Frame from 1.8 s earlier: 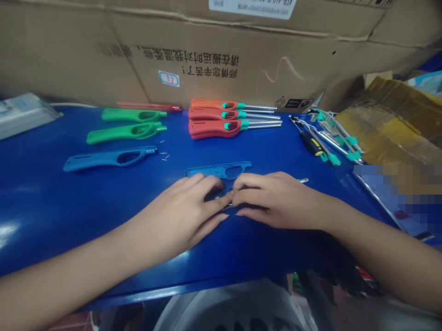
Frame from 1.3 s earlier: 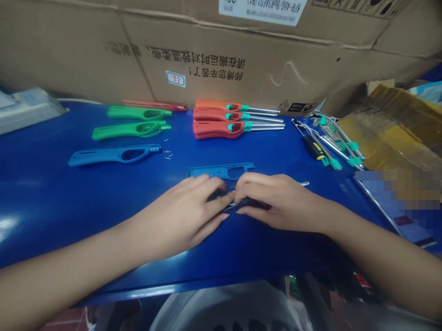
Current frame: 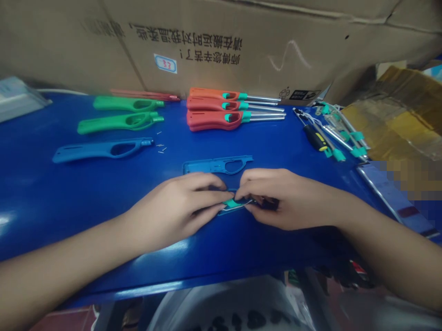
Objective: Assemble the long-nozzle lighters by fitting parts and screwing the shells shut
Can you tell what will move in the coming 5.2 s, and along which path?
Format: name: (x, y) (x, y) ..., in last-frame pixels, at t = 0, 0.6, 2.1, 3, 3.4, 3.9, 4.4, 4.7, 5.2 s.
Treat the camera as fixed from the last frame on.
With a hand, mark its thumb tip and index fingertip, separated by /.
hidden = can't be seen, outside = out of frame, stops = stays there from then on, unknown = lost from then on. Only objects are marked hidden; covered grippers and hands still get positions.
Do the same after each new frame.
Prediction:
blue lighter body with green trigger and metal nozzle: (232, 201) (225, 202) (225, 194) (232, 180) (232, 184) (235, 183) (234, 184) (234, 184) (228, 190)
small clear gas tank: hidden hidden hidden hidden hidden hidden hidden (335, 116) (239, 166)
green nozzle collar: hidden hidden (292, 172) hidden hidden (310, 173) stops
left hand: (220, 205)/(237, 199) (226, 210)/(235, 197) (222, 195)/(236, 182) (222, 202)/(230, 178) (219, 197)/(232, 183) (216, 195)/(227, 181) (213, 196)/(225, 183) (213, 196)/(226, 183) (223, 192)/(229, 159)
right hand: (252, 206)/(239, 208) (243, 208)/(242, 211) (245, 197)/(241, 200) (246, 184)/(246, 188) (242, 184)/(243, 188) (286, 131)/(280, 132) (331, 136)/(330, 133) (334, 128)/(336, 126) (251, 159)/(255, 153)

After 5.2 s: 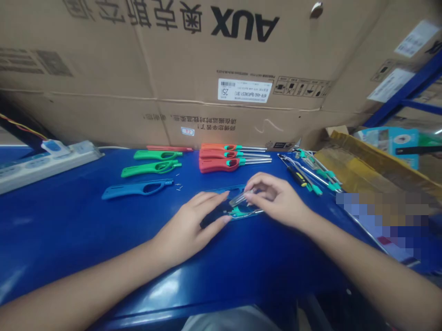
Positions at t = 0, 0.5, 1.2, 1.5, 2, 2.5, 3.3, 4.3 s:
small clear gas tank: (238, 200) (221, 203) (219, 206) (221, 207) (223, 213) (225, 215) (227, 219) (224, 214)
left hand: (228, 219)/(232, 194) (224, 209)/(228, 203) (223, 205)/(229, 206) (227, 205)/(232, 205) (229, 211)/(235, 216) (230, 214)/(238, 215) (232, 221)/(240, 222) (233, 216)/(229, 230)
right hand: (246, 194)/(249, 190) (240, 215)/(236, 204) (238, 211)/(241, 210) (237, 212)/(241, 210) (237, 217)/(236, 219) (238, 214)/(233, 215) (237, 217)/(240, 223) (235, 213)/(241, 214)

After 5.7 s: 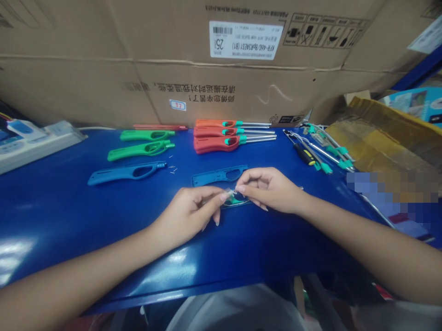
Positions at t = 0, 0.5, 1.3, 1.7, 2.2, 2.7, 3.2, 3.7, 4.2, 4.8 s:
left hand: (229, 197)/(228, 212) (227, 194)/(224, 214) (230, 197)/(229, 211) (230, 197)/(228, 212) (230, 199)/(229, 213) (231, 198)/(232, 208) (231, 198)/(231, 209) (232, 199)/(231, 213) (229, 196)/(234, 199) (230, 197)/(233, 208)

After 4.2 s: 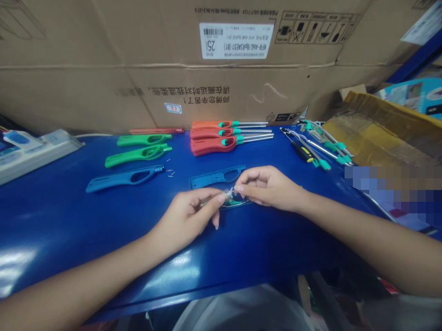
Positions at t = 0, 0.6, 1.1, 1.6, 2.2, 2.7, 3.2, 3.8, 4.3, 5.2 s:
small clear gas tank: (222, 197) (222, 198) (223, 197) (223, 198) (221, 199) (222, 197) (215, 197) (215, 204) (211, 206) (212, 207)
left hand: (227, 198)/(233, 200) (228, 198)/(232, 209) (229, 198)/(234, 202) (229, 198)/(233, 206) (229, 199)/(229, 213) (228, 197)/(231, 207) (224, 197)/(228, 195) (218, 205)/(212, 205) (214, 208)/(216, 207) (209, 207)/(215, 207)
right hand: (232, 190)/(238, 193) (230, 198)/(236, 194) (231, 190)/(236, 194) (232, 196)/(236, 194) (232, 194)/(236, 193) (232, 189)/(235, 194) (235, 180)/(233, 189) (239, 177)/(236, 184) stops

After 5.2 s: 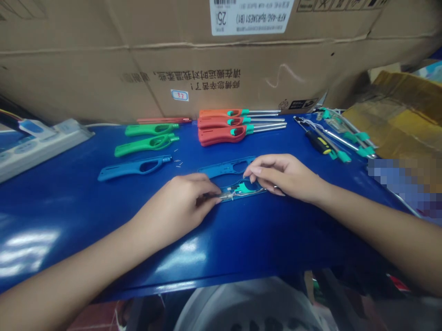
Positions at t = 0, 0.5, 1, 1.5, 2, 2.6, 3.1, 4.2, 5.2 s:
blue lighter body with green trigger and metal nozzle: (236, 190) (236, 190) (226, 195) (231, 193) (238, 190) (238, 187) (236, 190) (235, 192) (236, 177)
blue lighter shell cover half: (227, 168) (227, 168) (227, 168) (227, 168) (227, 168) (230, 168) (232, 173) (231, 188) (235, 173)
small clear gas tank: (221, 198) (219, 199) (218, 200) (219, 199) (230, 195) (224, 195) (219, 195) hidden hidden
left hand: (218, 198)/(224, 198) (215, 202)/(218, 201) (212, 202)/(218, 202) (211, 202)/(217, 198) (228, 209)/(241, 200) (227, 202)/(238, 194) (214, 184)/(228, 173) (221, 201)/(223, 189) (217, 184)/(217, 176)
right hand: (249, 170)/(247, 178) (246, 179)/(245, 184) (251, 210)/(228, 196) (254, 200)/(237, 185) (255, 191)/(254, 193) (258, 172)/(250, 170) (254, 163)/(250, 161) (247, 195)/(240, 180) (254, 179)/(257, 174)

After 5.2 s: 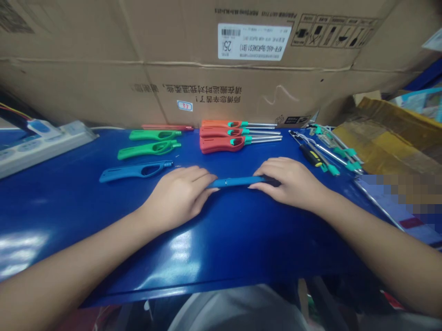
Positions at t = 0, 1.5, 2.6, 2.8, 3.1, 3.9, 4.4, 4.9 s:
blue lighter body with green trigger and metal nozzle: (234, 184) (230, 197) (221, 177) (226, 186) (224, 188) (226, 195) stops
blue lighter shell cover half: (233, 180) (228, 194) (220, 174) (224, 183) (222, 185) (224, 192) stops
green nozzle collar: hidden (303, 178) (270, 163) (255, 177) (252, 181) (252, 189) stops
left hand: (216, 190)/(215, 182) (226, 207)/(218, 204) (214, 187)/(215, 176) (218, 193)/(217, 187) (220, 196)/(215, 198) (220, 203)/(218, 198) (223, 206)/(220, 208) (224, 206)/(219, 207)
right hand: (250, 187)/(253, 182) (244, 200)/(243, 194) (270, 167)/(267, 165) (258, 178)/(254, 177) (252, 185)/(250, 184) (254, 192)/(254, 193) (258, 193)/(254, 196) (259, 192)/(254, 194)

